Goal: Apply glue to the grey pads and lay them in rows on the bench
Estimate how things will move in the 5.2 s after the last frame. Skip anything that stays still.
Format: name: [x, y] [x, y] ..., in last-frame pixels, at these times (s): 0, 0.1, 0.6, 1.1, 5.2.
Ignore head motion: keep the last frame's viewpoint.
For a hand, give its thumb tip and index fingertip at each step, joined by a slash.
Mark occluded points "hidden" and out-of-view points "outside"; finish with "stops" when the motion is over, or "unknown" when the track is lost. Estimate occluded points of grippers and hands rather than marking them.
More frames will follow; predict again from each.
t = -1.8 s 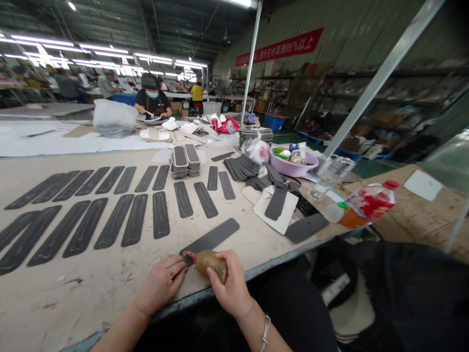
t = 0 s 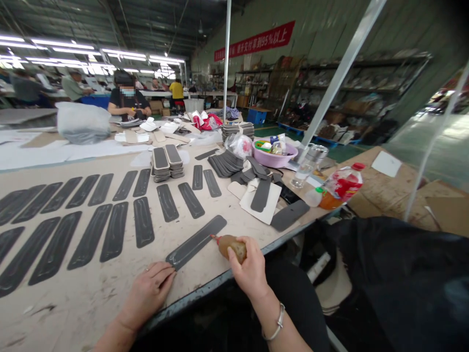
glue squeeze bottle with red nozzle: [231, 247] [237, 239] [231, 238] [236, 242] [296, 236]
right hand: [233, 249]/[236, 242] [237, 244]/[241, 237] [233, 242]/[235, 235] [239, 243]/[244, 237] [319, 236]/[310, 234]

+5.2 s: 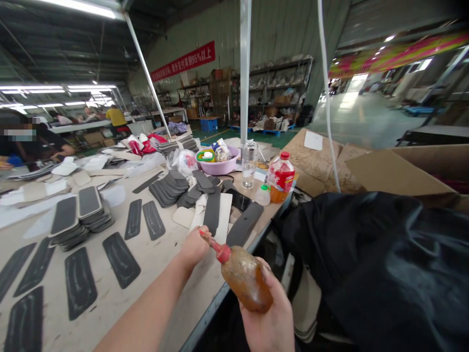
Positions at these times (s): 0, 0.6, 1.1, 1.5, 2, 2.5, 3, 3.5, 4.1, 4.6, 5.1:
glue squeeze bottle with red nozzle: [243, 276] [229, 280] [205, 310] outside outside [170, 320] outside outside [158, 346] [173, 328] [179, 321]
long grey pad: hidden [212, 212] [137, 320] outside outside outside outside outside outside outside outside
right hand: [264, 268]/[259, 262] [250, 273]/[247, 267] [219, 299]/[226, 282] outside outside [172, 323]/[179, 306] outside outside outside/[163, 339] [176, 328]/[182, 310] [181, 320]/[191, 303]

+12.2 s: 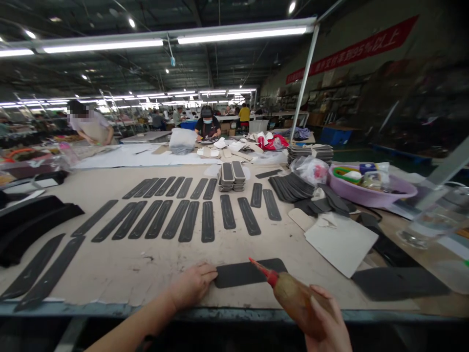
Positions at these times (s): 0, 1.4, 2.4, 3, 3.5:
glue squeeze bottle with red nozzle: [298, 302] [303, 287] [254, 304] [287, 294] [311, 290]
right hand: [309, 296]/[311, 288] [304, 288]/[311, 284] [259, 309]/[262, 300] [292, 299]/[297, 290] [314, 291]/[322, 287]

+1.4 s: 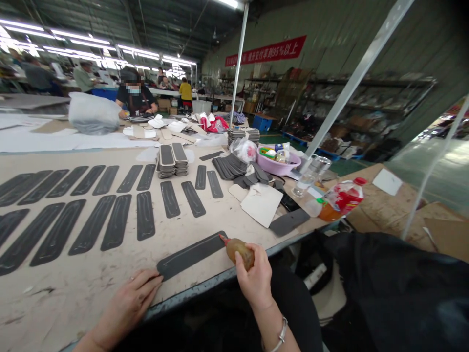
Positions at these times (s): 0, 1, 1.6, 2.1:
glue squeeze bottle with red nozzle: [239, 252] [198, 288] [226, 264] [244, 252]
right hand: [240, 252]/[245, 247] [203, 290]/[205, 280] [230, 267]/[234, 258] [246, 252]/[251, 247]

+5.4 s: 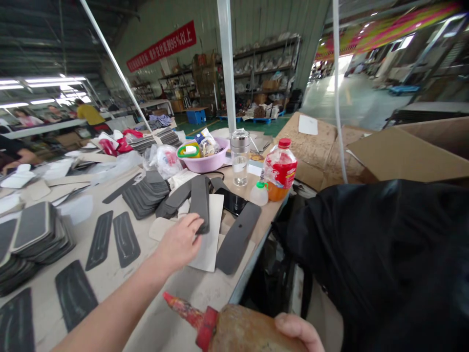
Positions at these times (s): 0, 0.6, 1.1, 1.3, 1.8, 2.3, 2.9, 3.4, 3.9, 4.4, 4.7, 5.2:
long grey pad: [199, 201] [203, 208] [166, 235] outside outside outside outside outside outside outside outside outside
small stack of grey pads: [199, 207] [203, 217] stops
left hand: [199, 231]/[203, 218] [203, 233]/[203, 238] [152, 257]/[158, 259] outside unknown

